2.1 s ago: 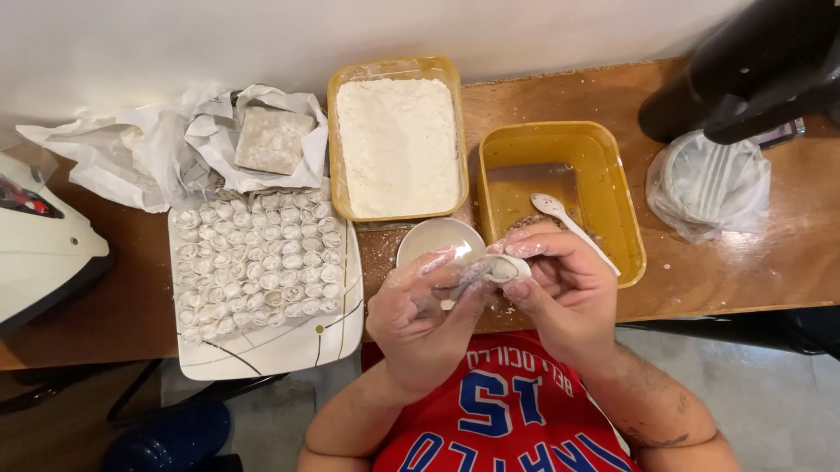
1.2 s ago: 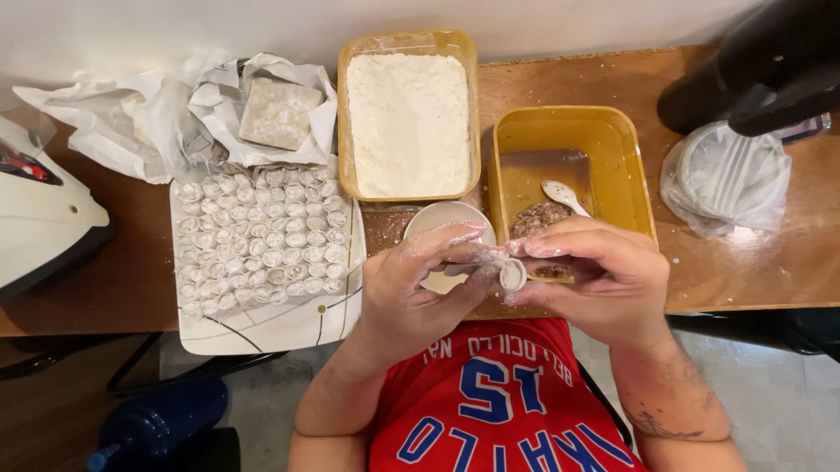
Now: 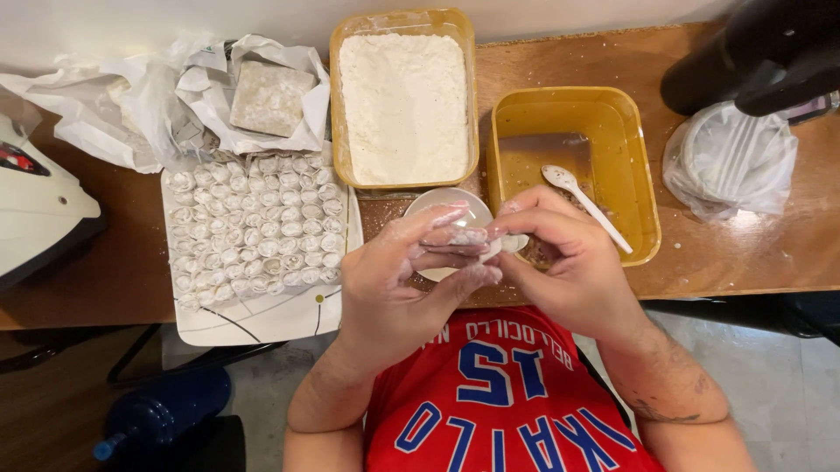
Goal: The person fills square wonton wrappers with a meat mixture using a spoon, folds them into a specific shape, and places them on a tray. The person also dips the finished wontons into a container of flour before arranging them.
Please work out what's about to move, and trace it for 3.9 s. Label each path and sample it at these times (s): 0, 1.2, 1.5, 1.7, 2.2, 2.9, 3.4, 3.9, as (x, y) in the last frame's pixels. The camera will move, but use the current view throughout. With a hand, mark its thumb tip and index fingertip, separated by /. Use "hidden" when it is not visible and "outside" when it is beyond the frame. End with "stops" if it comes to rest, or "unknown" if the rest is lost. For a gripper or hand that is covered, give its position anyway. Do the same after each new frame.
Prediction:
folded wonton: (499, 245) (464, 238) (437, 239) (387, 243) (221, 268) (247, 248) (333, 241) (372, 247)
left hand: (490, 273)/(463, 212) (474, 262)/(451, 235) (453, 260)/(412, 196) (407, 263)/(364, 204) (244, 277)/(175, 252) (272, 263)/(227, 255) (355, 261)/(292, 208) (392, 265)/(340, 207)
right hand: (493, 252)/(486, 232) (480, 266)/(485, 258) (484, 193)/(493, 182) (382, 132)/(393, 142) (91, 95)/(80, 121) (232, 178)/(245, 172) (393, 267)/(426, 278) (437, 283)/(446, 279)

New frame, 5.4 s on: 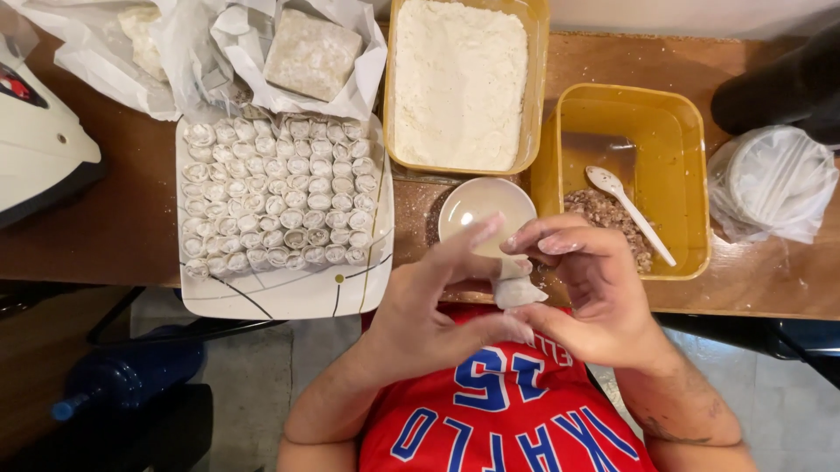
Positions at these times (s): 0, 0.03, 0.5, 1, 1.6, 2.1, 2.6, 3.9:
folded wonton: (517, 287) (519, 292) (529, 297) (510, 300) (456, 219) (462, 109) (477, 126) (473, 95)
left hand: (521, 336)/(492, 225) (525, 349)/(496, 231) (525, 316)/(519, 263) (512, 319)/(502, 228) (452, 244)/(465, 203) (467, 131)/(479, 94) (477, 143)/(477, 120) (474, 120)/(481, 87)
right hand: (519, 308)/(553, 252) (518, 311)/(555, 252) (527, 321)/(563, 255) (526, 317)/(537, 307) (736, 282)/(772, 268) (839, 269)/outside (809, 258)/(816, 250) (816, 257)/(818, 251)

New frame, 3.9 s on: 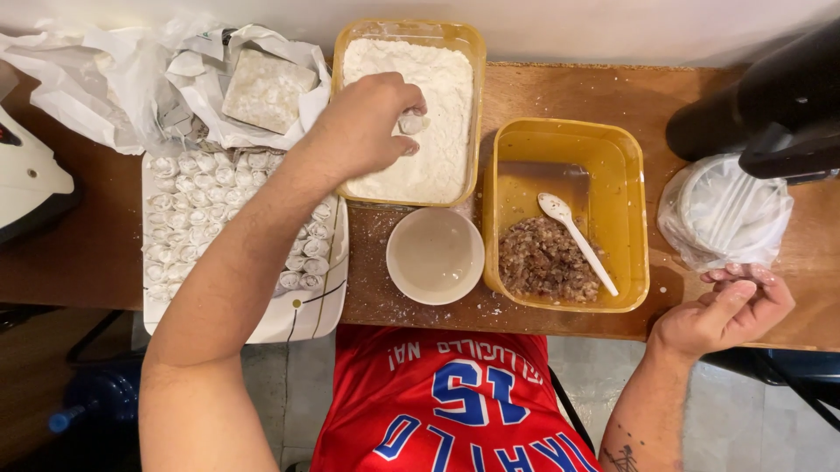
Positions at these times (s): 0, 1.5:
left hand: (412, 147)/(419, 115) (393, 118)/(419, 109)

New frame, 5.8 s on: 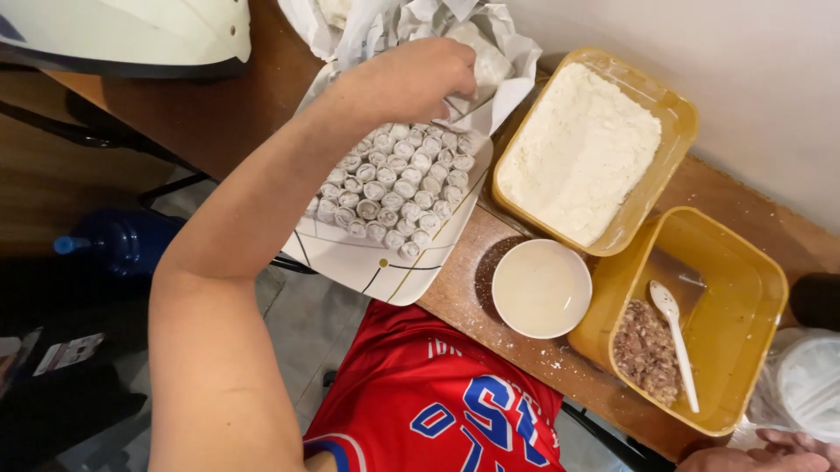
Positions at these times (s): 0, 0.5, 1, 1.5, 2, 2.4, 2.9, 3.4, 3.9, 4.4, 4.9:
left hand: (447, 118)/(449, 109) (441, 85)/(451, 105) (457, 112)/(456, 105) (450, 90)/(451, 98) (457, 88)/(459, 87) (468, 86)/(466, 91) (468, 35)/(490, 24) (491, 17)/(500, 15) (491, 38)/(499, 30) (482, 28)/(508, 21) (498, 18)/(509, 13)

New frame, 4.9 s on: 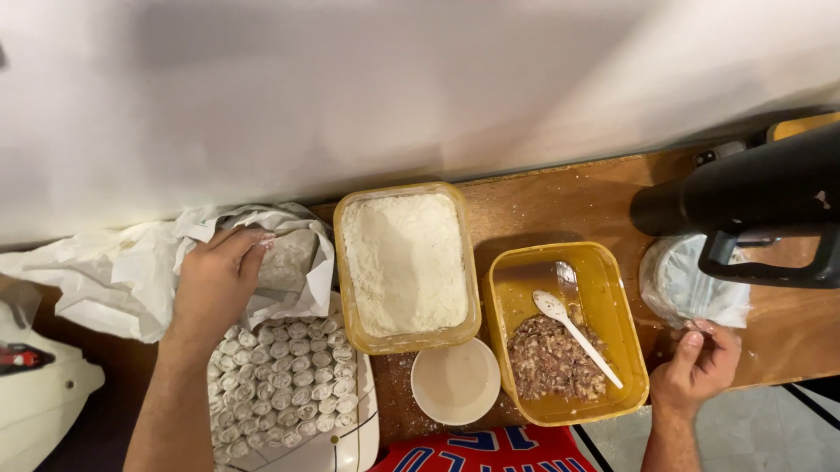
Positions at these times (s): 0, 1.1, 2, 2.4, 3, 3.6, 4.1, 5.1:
square wonton wrapper: (282, 258) (285, 319) (536, 348) (457, 382) (468, 313) (457, 358) (498, 372) (488, 380)
white plastic spoon: (577, 336) (577, 336) (577, 336) (577, 336) (577, 336) (577, 336) (572, 320) (603, 331)
left hand: (260, 246)/(266, 234) (275, 320)/(281, 311) (485, 411)/(467, 378) (425, 387)/(464, 334) (418, 355)/(443, 299) (425, 354)/(461, 305) (470, 363)/(512, 330) (461, 373)/(498, 340)
right hand: (697, 334)/(701, 325) (778, 361)/(778, 342) (535, 338)/(537, 334) (500, 466)/(488, 433) (483, 344)/(477, 330) (645, 379)/(586, 374) (627, 370)/(627, 381) (640, 369)/(609, 331)

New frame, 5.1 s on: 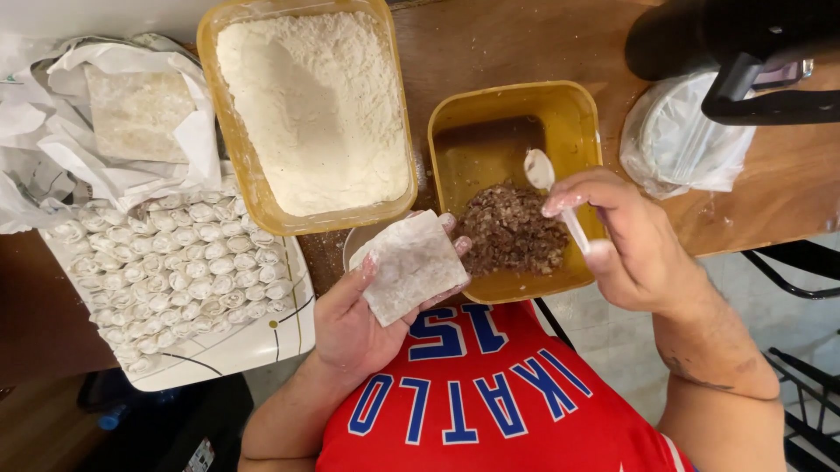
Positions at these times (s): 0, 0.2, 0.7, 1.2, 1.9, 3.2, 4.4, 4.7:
square wonton wrapper: (409, 266) (404, 261) (408, 263) (407, 262) (396, 245) (409, 239) (409, 242) (423, 243)
white plastic spoon: (562, 203) (571, 218) (530, 282) (516, 281) (584, 261) (495, 300) (582, 249) (584, 269)
left hand: (372, 260)/(427, 218) (366, 266)/(418, 210) (373, 270)/(423, 216) (375, 272)/(422, 216) (348, 242)/(407, 186) (346, 240)/(415, 198) (361, 245)/(415, 205) (371, 245)/(427, 212)
right hand: (595, 247)/(565, 201) (575, 243)/(560, 214) (528, 284)/(506, 288) (506, 295)/(483, 287) (611, 287)/(615, 274) (523, 399)/(510, 382) (606, 235)/(613, 212) (613, 279)/(638, 265)

